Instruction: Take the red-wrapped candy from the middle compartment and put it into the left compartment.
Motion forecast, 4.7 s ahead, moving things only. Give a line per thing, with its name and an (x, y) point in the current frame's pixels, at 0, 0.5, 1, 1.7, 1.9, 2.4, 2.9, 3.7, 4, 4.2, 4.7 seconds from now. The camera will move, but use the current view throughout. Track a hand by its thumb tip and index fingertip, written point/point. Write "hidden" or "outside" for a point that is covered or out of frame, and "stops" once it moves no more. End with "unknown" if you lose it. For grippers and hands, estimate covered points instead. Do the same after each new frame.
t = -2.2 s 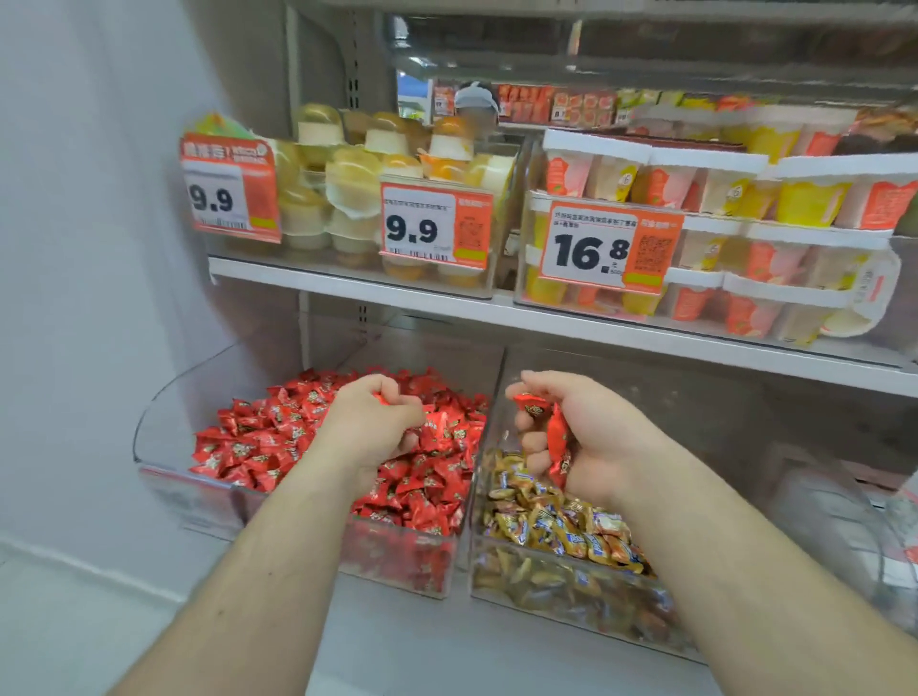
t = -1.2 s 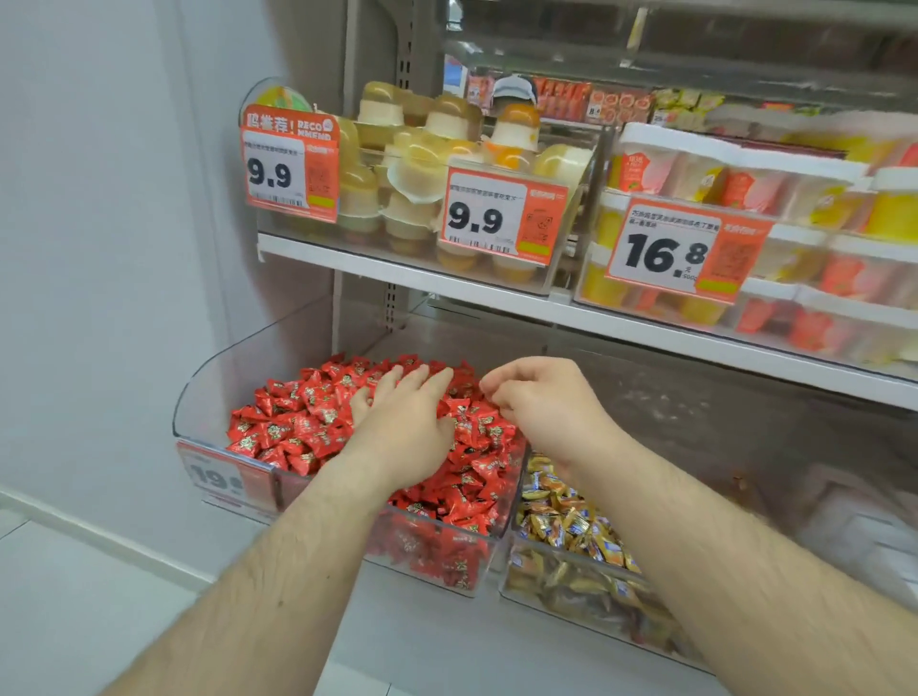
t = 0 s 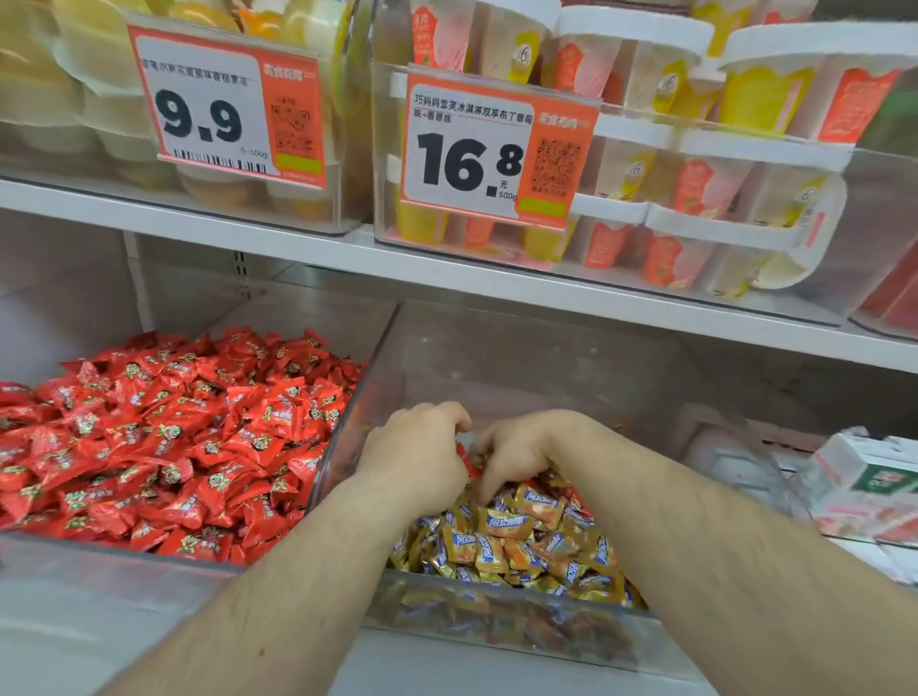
bunch of red-wrapped candies: hidden hidden hidden hidden (506, 459) (582, 507) (478, 398) (475, 428) (516, 455) (518, 455) (472, 423)
bunch of red-wrapped candies: hidden hidden hidden hidden hidden hidden (542, 449) (621, 464) (623, 449) (578, 446) (569, 427)
left hand: (448, 450)/(471, 413) (488, 479)/(537, 466) (506, 514)/(547, 487) (497, 494)/(532, 480) (504, 465)/(515, 463) (576, 536)/(553, 532) (474, 397)/(496, 399) (482, 453)/(464, 448) (532, 430)/(527, 457) (527, 421)/(528, 443) (479, 383)/(481, 409)
right hand: (468, 506)/(474, 482) (561, 571)/(535, 516) (697, 498)/(660, 464) (674, 540)/(610, 476) (671, 520)/(615, 474) (633, 433)/(622, 447) (587, 498)/(545, 467) (606, 496)/(633, 490) (624, 475)/(620, 483) (560, 469)/(582, 474) (547, 462)/(573, 455)

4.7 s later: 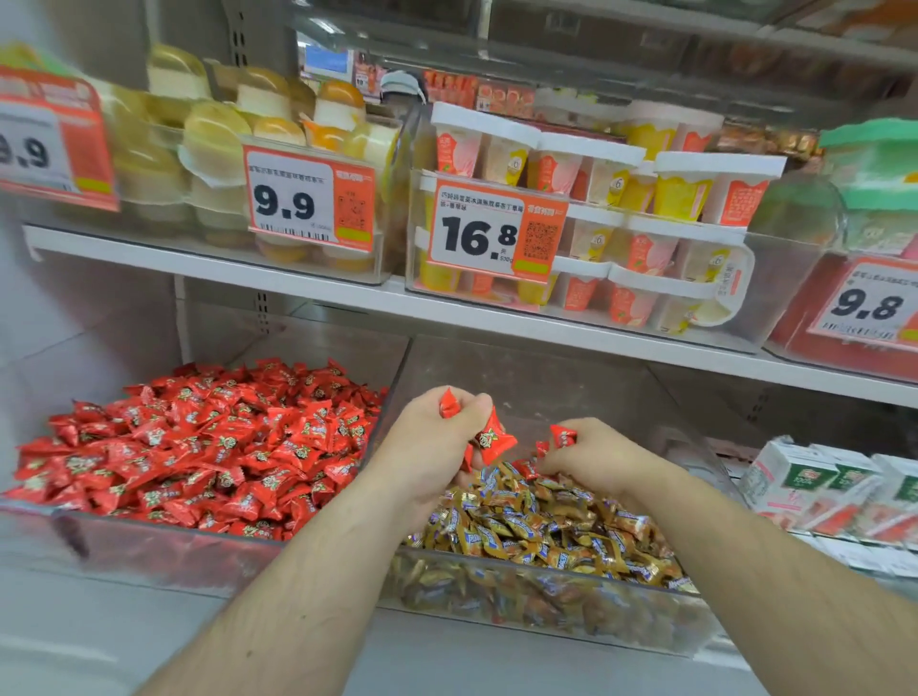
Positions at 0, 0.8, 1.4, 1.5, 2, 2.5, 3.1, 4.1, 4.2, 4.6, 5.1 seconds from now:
bunch of red-wrapped candies: (479, 431) (229, 407) hidden hidden hidden hidden hidden hidden hidden hidden hidden
bunch of red-wrapped candies: (556, 439) (277, 377) hidden hidden hidden hidden hidden hidden hidden hidden hidden
bunch of red-wrapped candies: hidden hidden (523, 470) (523, 470) (523, 470) (519, 446) (499, 462) (507, 472) (507, 473) (489, 466) (502, 479)
left hand: (484, 399)/(486, 420) (241, 417)/(238, 372) (425, 450)/(448, 381) (484, 471)/(510, 416) (486, 465)/(500, 433) (518, 470)/(524, 422) (503, 456)/(515, 443) unknown
right hand: (538, 469)/(559, 461) (284, 409)/(293, 395) (467, 397)/(450, 407) (530, 415)/(514, 427) (543, 465)/(528, 465) (509, 467)/(514, 441) (596, 459)/(641, 484) unknown

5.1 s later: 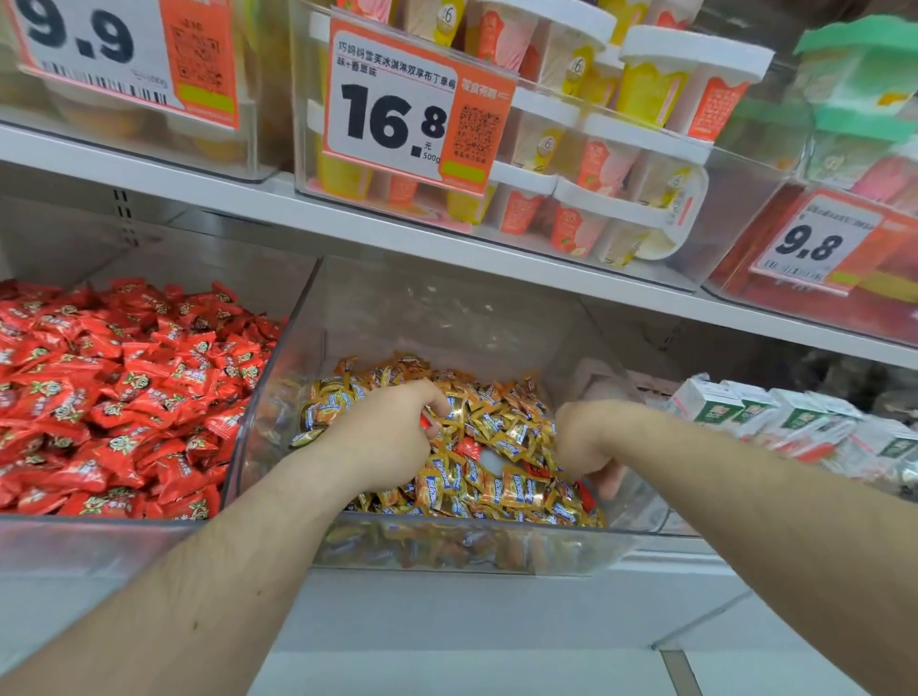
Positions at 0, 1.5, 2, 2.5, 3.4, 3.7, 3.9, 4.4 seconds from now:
bunch of red-wrapped candies: (425, 422) hidden (491, 439) (499, 422) (513, 392) (482, 387) (433, 385) (65, 336)
bunch of red-wrapped candies: hidden (586, 407) hidden hidden (605, 398) (563, 403) (523, 413) (220, 336)
left hand: (402, 426)/(447, 412) (491, 425)/(511, 420) (473, 437)/(500, 430) (494, 462)/(488, 437) (541, 399)/(516, 409) (491, 358)/(498, 391) (439, 355)/(463, 384) (60, 301)/(89, 299)
right hand: (575, 469)/(590, 485) (581, 411)/(559, 382) (553, 459)/(545, 453) (547, 483)/(543, 468) (596, 374)/(581, 355) (563, 375)/(547, 379) (511, 390)/(502, 386) (198, 316)/(166, 308)

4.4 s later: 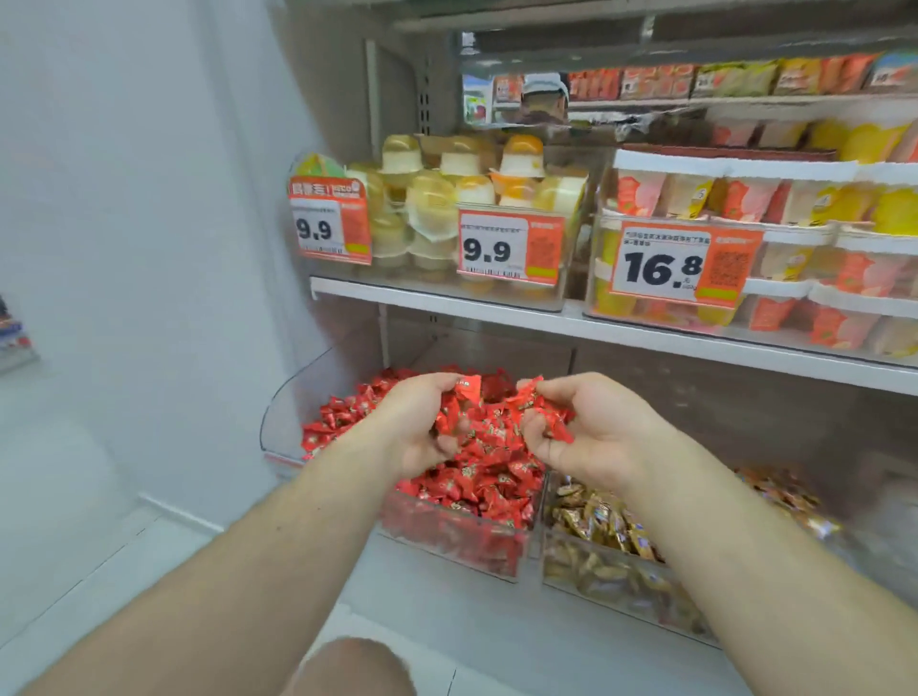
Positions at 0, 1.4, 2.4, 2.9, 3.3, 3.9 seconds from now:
red-wrapped candy: hidden hidden hidden (723, 527) (827, 482) hidden
left hand: (456, 385)/(471, 385) (493, 436)/(496, 402) (714, 517)/(745, 510) (715, 518)/(693, 512) (732, 535)/(707, 505) (659, 485)/(658, 472)
right hand: (529, 396)/(518, 392) (536, 361)/(506, 391) (823, 562)/(811, 563) (785, 546)/(829, 550) (833, 486)/(832, 481) (737, 532)/(709, 519)

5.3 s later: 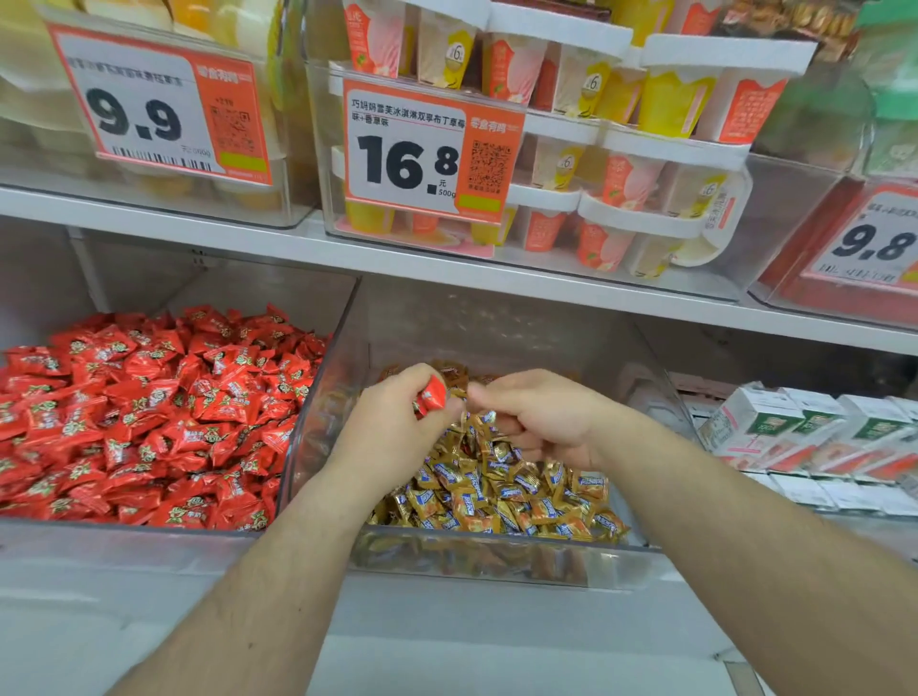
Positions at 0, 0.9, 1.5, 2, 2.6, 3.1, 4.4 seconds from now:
red-wrapped candy: hidden (482, 444) (461, 425) (436, 403) hidden hidden hidden
bunch of red-wrapped candies: (432, 395) (417, 402) (467, 422) (375, 408) (377, 406) (384, 413) (378, 404)
left hand: (463, 398)/(442, 406) (441, 396)/(417, 421) (492, 432)/(498, 385) (370, 407)/(393, 381) (384, 397)/(396, 376) (389, 401)/(402, 387) (380, 394)/(394, 375)
right hand: (461, 399)/(462, 419) (474, 459)/(467, 439) (478, 414)/(496, 431) (401, 449)/(378, 424) (515, 442)/(486, 431) (532, 462)/(537, 467) (456, 412)/(453, 422)

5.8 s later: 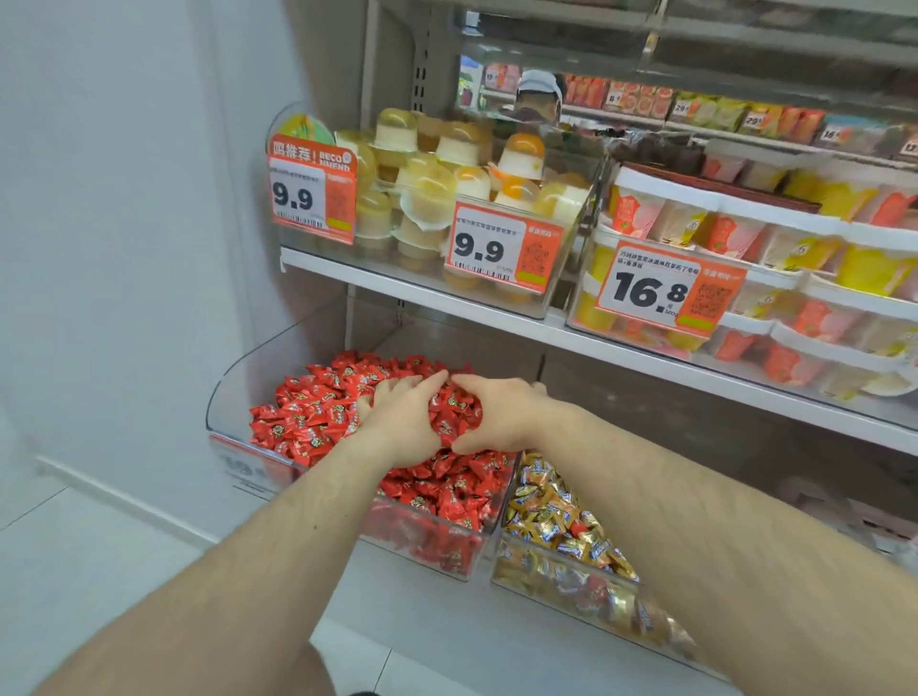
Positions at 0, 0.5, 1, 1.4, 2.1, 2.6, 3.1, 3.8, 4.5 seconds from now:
red-wrapped candy: hidden hidden hidden (628, 517) (717, 523) (735, 531) hidden hidden hidden
red-wrapped candy: hidden hidden hidden hidden hidden hidden hidden (594, 476) (598, 511)
left hand: (436, 435)/(444, 368) (596, 499)/(631, 495) (573, 507)/(580, 513) (564, 534)/(578, 524) (579, 536)/(586, 527) (636, 532)/(634, 514) (559, 531)/(562, 518) (590, 470)/(610, 482) (603, 516)/(560, 521)
right hand: (451, 446)/(455, 373) (655, 474)/(643, 483) (683, 509)/(654, 510) (626, 526)/(625, 501) (728, 521)/(738, 521) (734, 517)/(708, 503) (636, 560)/(625, 556) (622, 557)/(620, 557) (625, 615)/(611, 601)

